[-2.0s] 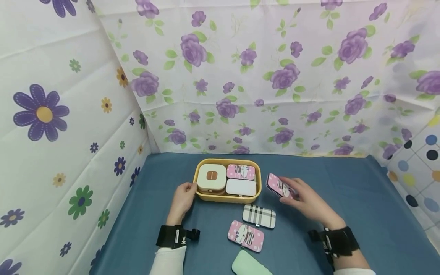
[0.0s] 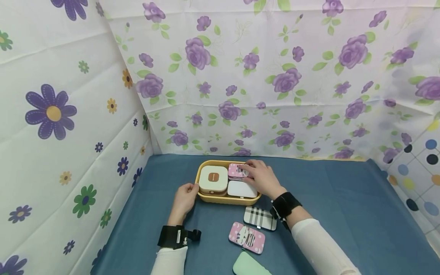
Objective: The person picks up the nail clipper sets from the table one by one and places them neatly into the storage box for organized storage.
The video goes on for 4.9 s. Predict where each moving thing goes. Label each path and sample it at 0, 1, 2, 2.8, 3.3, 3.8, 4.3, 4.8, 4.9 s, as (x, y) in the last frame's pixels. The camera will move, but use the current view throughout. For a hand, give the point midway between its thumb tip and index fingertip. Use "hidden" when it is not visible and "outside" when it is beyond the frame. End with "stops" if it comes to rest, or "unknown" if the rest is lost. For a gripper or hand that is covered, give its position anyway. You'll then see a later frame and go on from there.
right hand: (238, 171) (238, 171) (245, 173) (251, 175) (259, 178) (267, 187) (265, 206) (258, 216) (258, 217)

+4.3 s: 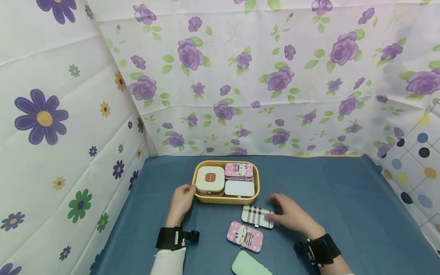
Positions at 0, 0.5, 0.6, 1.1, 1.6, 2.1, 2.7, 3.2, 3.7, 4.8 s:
right hand: (262, 205) (255, 215) (255, 216) (256, 216) (254, 215) (254, 215) (256, 215) (256, 215) stops

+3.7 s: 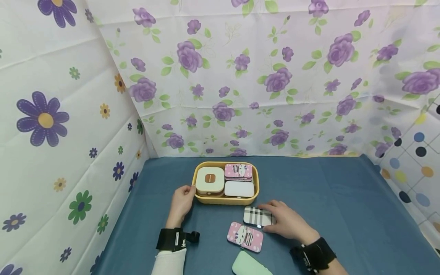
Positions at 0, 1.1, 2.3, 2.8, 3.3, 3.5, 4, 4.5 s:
plaid nail clipper case: (260, 217) (261, 216) (260, 213) (259, 211) (254, 203) (250, 199) (242, 189) (238, 186)
right hand: (256, 215) (259, 214) (256, 211) (256, 210) (251, 202) (248, 198) (242, 189) (237, 187)

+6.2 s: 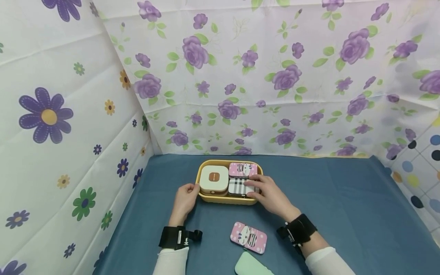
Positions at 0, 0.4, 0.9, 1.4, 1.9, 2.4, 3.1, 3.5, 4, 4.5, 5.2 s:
right hand: (243, 187) (243, 187) (244, 188) (250, 185) (258, 190) (257, 201) (248, 231) (241, 232) (236, 230) (235, 226) (243, 227)

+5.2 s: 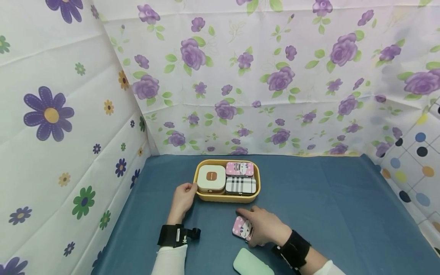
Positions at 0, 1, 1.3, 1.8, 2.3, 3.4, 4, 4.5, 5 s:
pink cartoon nail clipper case: (246, 230) (232, 216) (221, 198) (213, 183) (207, 177) (206, 173) stops
right hand: (240, 224) (221, 207) (213, 190) (206, 175) (204, 170) (204, 164) (206, 162) (220, 160) (232, 173)

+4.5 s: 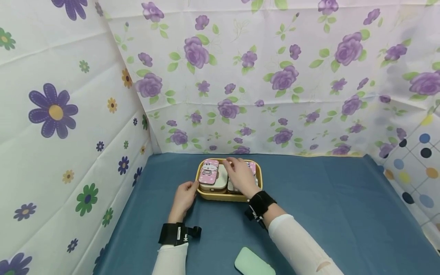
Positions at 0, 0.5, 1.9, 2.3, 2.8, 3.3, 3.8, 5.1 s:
right hand: (222, 159) (234, 172) (247, 242) (241, 253) (239, 251) (239, 252) (239, 255) (244, 253)

